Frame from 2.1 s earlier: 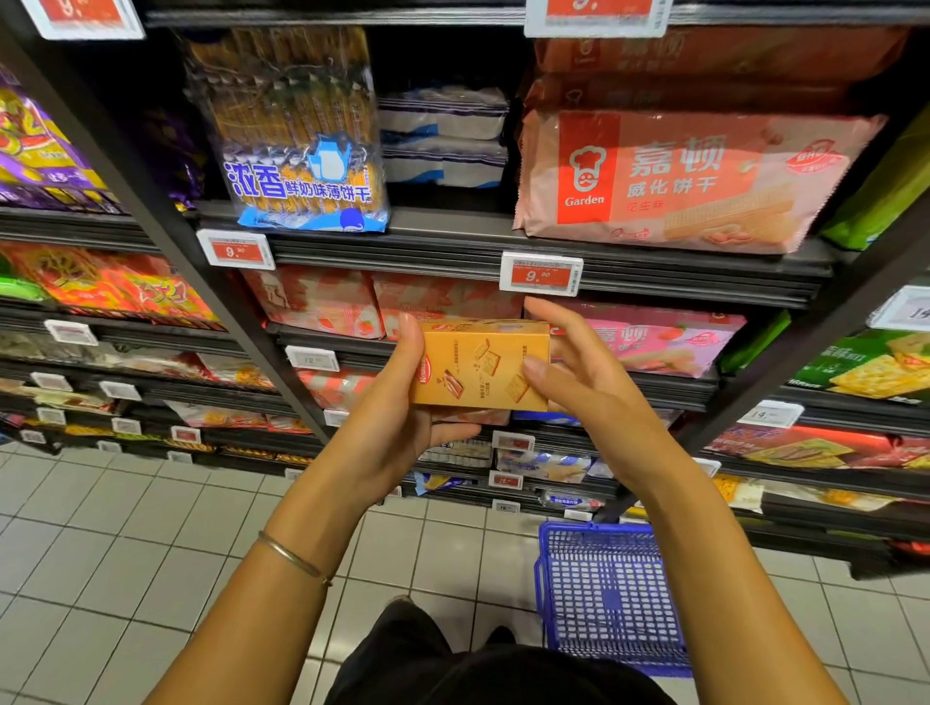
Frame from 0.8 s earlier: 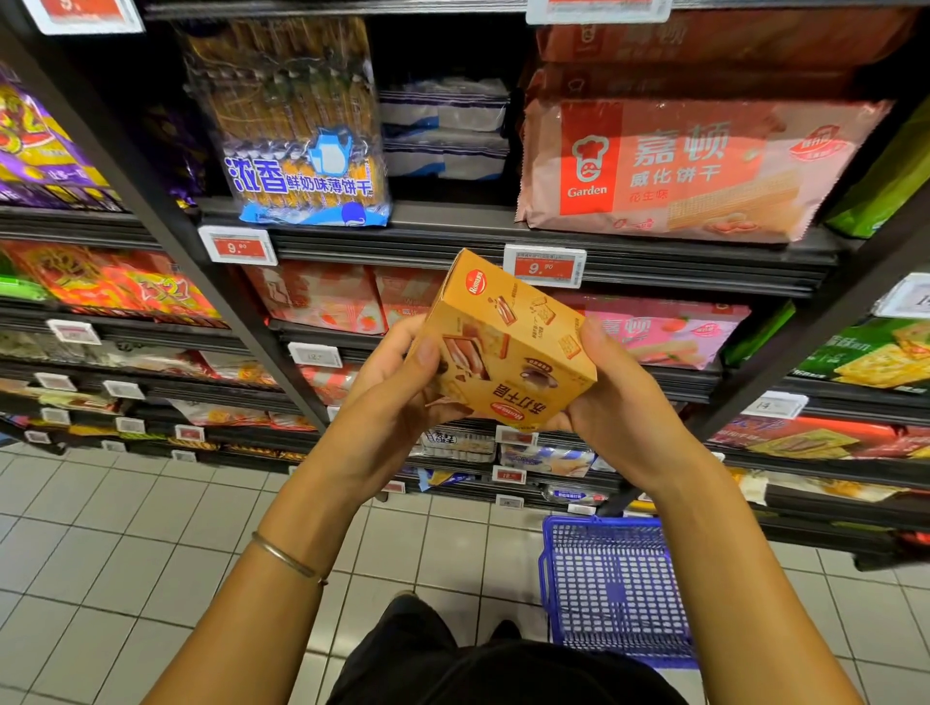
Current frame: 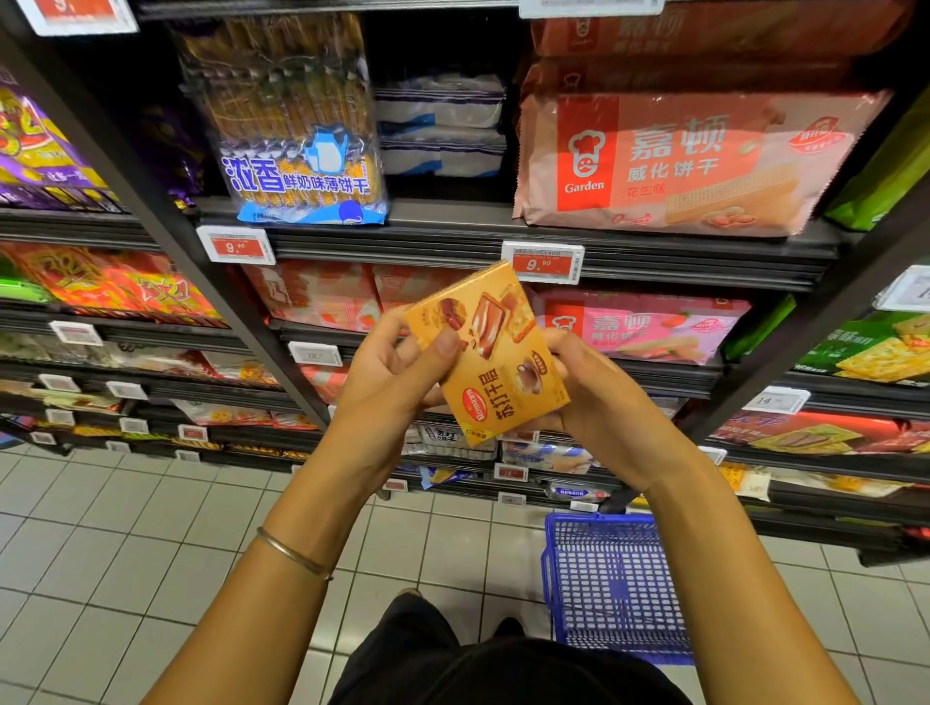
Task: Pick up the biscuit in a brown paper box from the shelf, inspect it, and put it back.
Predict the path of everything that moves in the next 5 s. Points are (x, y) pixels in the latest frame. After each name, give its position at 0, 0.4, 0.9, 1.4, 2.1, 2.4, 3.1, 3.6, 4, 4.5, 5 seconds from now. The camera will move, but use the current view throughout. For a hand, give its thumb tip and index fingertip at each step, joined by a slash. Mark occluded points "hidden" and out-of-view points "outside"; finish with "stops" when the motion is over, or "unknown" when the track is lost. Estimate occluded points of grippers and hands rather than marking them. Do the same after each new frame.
brown paper biscuit box: (488, 352) (512, 337) (487, 346) (509, 373) (513, 386) (514, 386) (519, 387) (501, 375) (498, 370) (501, 356) (499, 378)
left hand: (459, 332)/(450, 319) (501, 392)/(471, 295) (464, 363)/(441, 300) (455, 354)/(459, 311) (470, 348)/(491, 317) (476, 350)/(496, 321) (480, 350)/(503, 325) (512, 366)/(498, 329) (511, 361)/(494, 330) (465, 338)/(477, 333) (450, 318)/(517, 360)
right hand: (535, 346)/(504, 351) (528, 396)/(523, 324) (550, 376)/(530, 345) (546, 362)/(505, 343) (537, 367)/(509, 352) (542, 368)/(511, 350) (553, 374)/(514, 352) (529, 370)/(529, 329) (549, 342)/(527, 332) (547, 336)/(515, 337) (543, 317)/(512, 340)

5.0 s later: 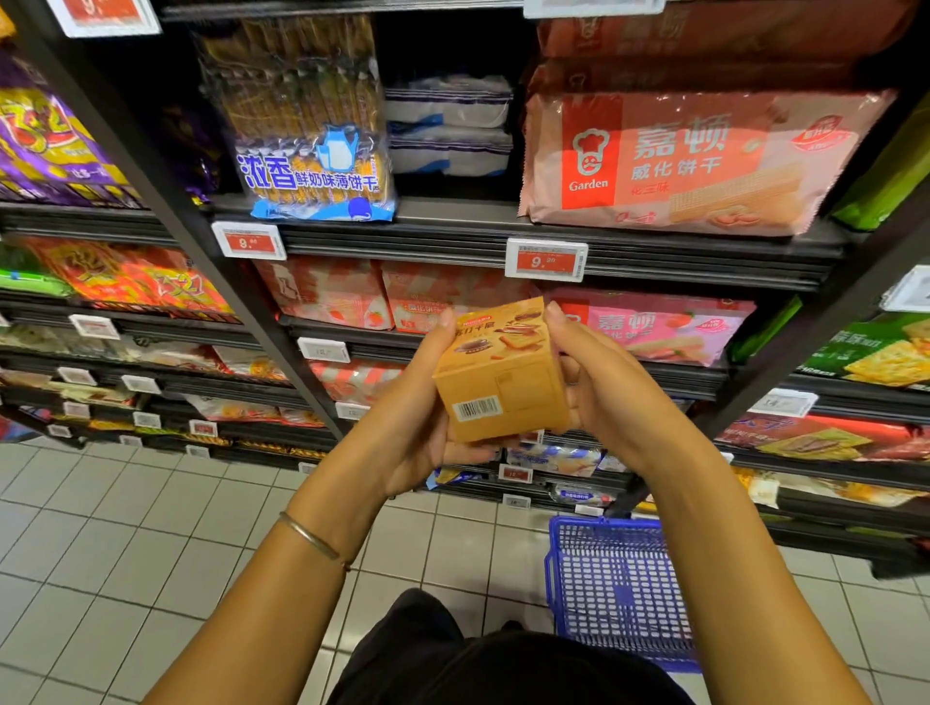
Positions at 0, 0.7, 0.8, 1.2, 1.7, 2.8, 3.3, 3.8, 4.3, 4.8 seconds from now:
brown paper biscuit box: (500, 371) (496, 313) (497, 316) (496, 325) (499, 312) (489, 327) (496, 334) (495, 346) (508, 332) (469, 309)
left hand: (453, 310)/(518, 353) (439, 307)/(445, 295) (434, 305)/(442, 291) (428, 308)/(447, 303) (418, 306)/(451, 296) (429, 342)/(450, 330) (438, 350)/(443, 304) (461, 365)/(439, 309) (460, 345)/(437, 276) (420, 275)/(423, 263)
right hand: (544, 310)/(514, 335) (575, 327)/(546, 326) (577, 331)/(544, 324) (576, 345)/(544, 332) (589, 329)/(563, 308) (548, 334)/(521, 312) (535, 371)/(525, 308) (542, 375)/(534, 305) (555, 363)/(511, 336) (501, 334)/(429, 348)

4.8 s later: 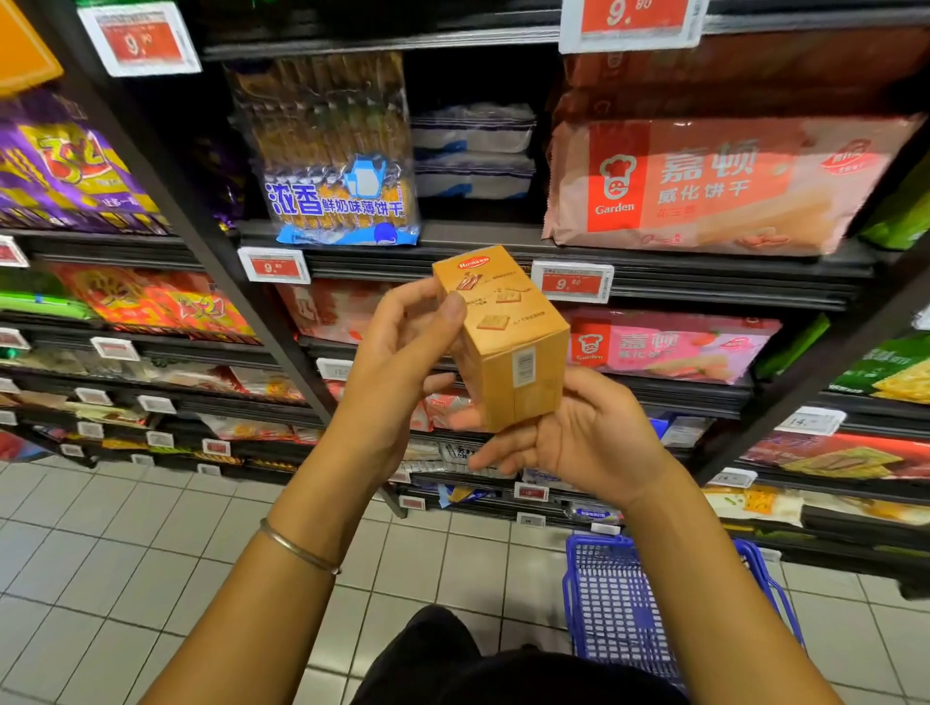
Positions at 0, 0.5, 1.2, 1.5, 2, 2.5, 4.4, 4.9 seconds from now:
brown paper biscuit box: (501, 334) (419, 126) hidden hidden hidden outside stops
brown paper biscuit box: hidden hidden hidden hidden hidden hidden (422, 62) (182, 126)
left hand: (459, 304)/(456, 289) (270, 0)/(343, 35) unknown
right hand: (537, 360)/(463, 374) (424, 90)/(347, 168) unknown

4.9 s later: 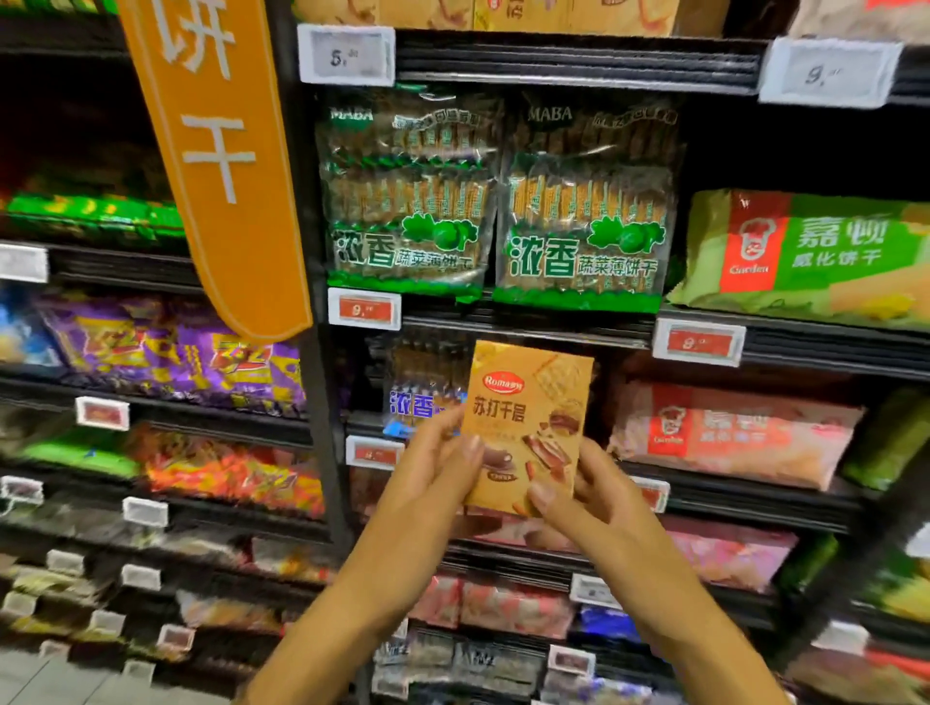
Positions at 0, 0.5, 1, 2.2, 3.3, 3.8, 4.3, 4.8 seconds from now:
brown paper biscuit box: (525, 429) (487, 493) (510, 513) (469, 541) (481, 580) (480, 540) (464, 556) (453, 525)
left hand: (484, 440)/(492, 424) (445, 450)/(474, 441) (437, 477)/(482, 475) (398, 525)/(487, 550) (438, 584)/(432, 498) (409, 546)/(409, 491) (457, 593)/(402, 476) (421, 548)/(400, 495)
right hand: (529, 495)/(522, 440) (507, 539)/(514, 455) (577, 507)/(560, 481) (542, 551)/(507, 554) (572, 543)/(473, 576) (546, 575)/(507, 537) (487, 638)/(494, 547) (483, 624)/(533, 523)

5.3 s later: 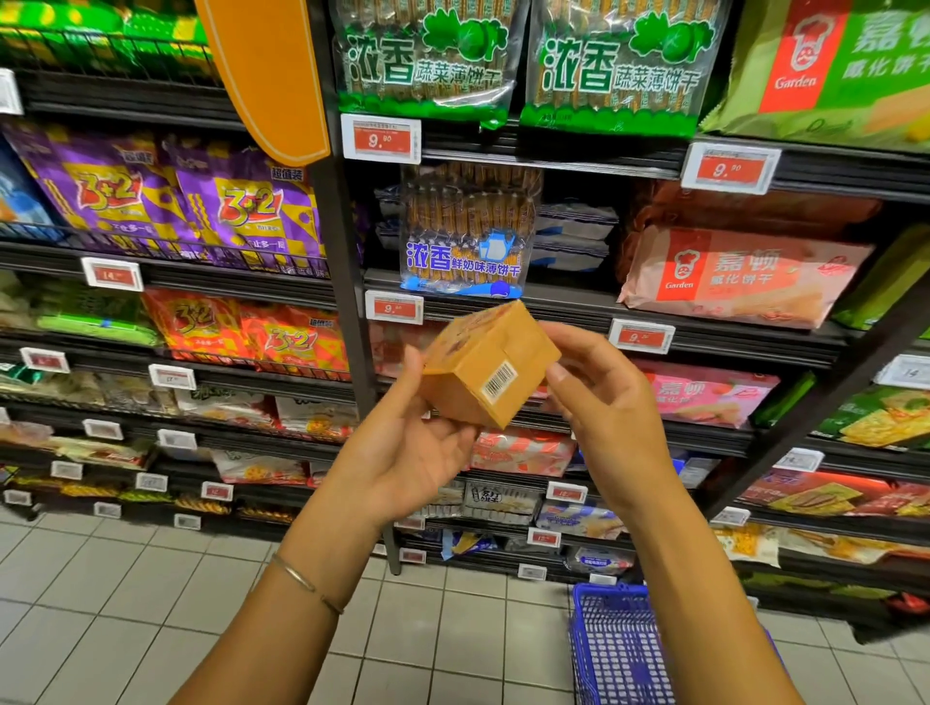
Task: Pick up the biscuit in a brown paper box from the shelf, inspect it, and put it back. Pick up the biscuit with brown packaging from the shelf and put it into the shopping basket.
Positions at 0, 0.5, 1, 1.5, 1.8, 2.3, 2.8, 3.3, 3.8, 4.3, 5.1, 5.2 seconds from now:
brown paper biscuit box: (487, 363) (479, 346) (577, 263) outside outside outside outside outside outside outside hidden hidden
brown Garden chocolate wafer pack: hidden hidden hidden outside outside outside outside outside outside outside (755, 445) (741, 485)
left hand: (420, 351)/(475, 373) (444, 334)/(460, 334) (578, 241)/(549, 209) outside outside outside outside outside outside outside (637, 426)/(631, 416) (617, 466)/(616, 451)
right hand: (548, 363)/(538, 328) (568, 351)/(545, 352) (609, 272)/(593, 255) outside outside outside outside outside outside outside outside outside/(927, 485)

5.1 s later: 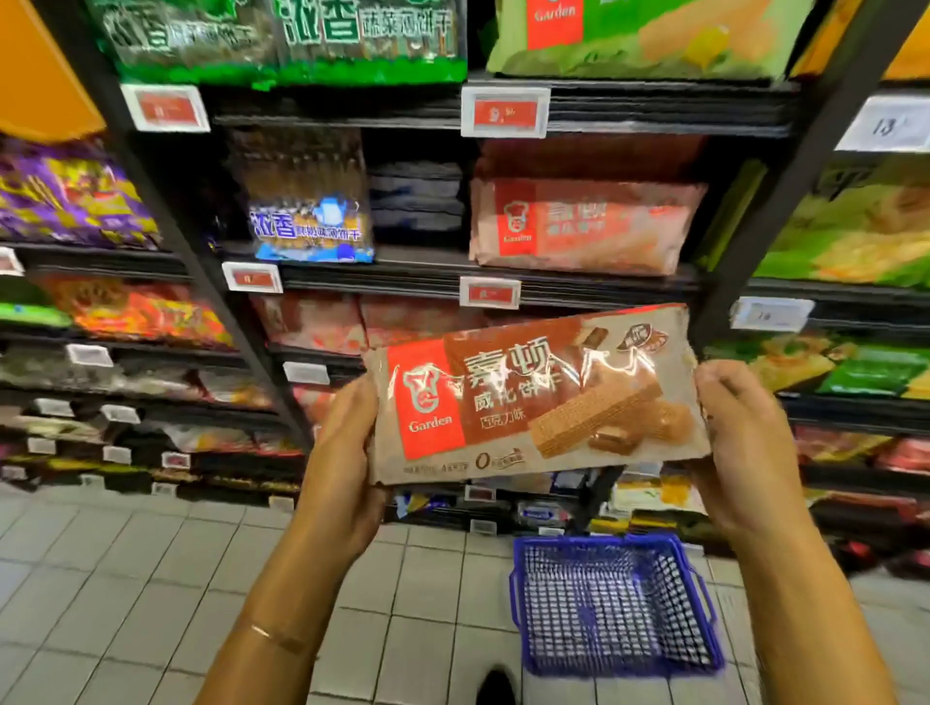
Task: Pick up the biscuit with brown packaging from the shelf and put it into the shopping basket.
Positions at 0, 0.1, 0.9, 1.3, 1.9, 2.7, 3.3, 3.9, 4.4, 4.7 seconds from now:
brown Garden chocolate wafer pack: (535, 394) (517, 433) (486, 555) (525, 573) (623, 644) (614, 613) (616, 650) (528, 540) (618, 504) (721, 536)
left hand: (377, 378)/(403, 371) (355, 417)/(383, 404) (454, 629)/(400, 497) (422, 539)/(460, 510) (497, 578)/(562, 597) (599, 626)/(587, 590) (618, 623)/(674, 675) (573, 607)/(540, 553) outside/(634, 594) outside/(703, 594)
right hand: (684, 373)/(681, 380) (662, 415)/(651, 423) (613, 669)/(592, 598) (703, 631)/(698, 655) (648, 648)/(609, 624) (709, 633)/(664, 605) (714, 612)/(657, 577) (704, 594)/(669, 567) (695, 587)/(647, 577) (680, 584)/(628, 574)

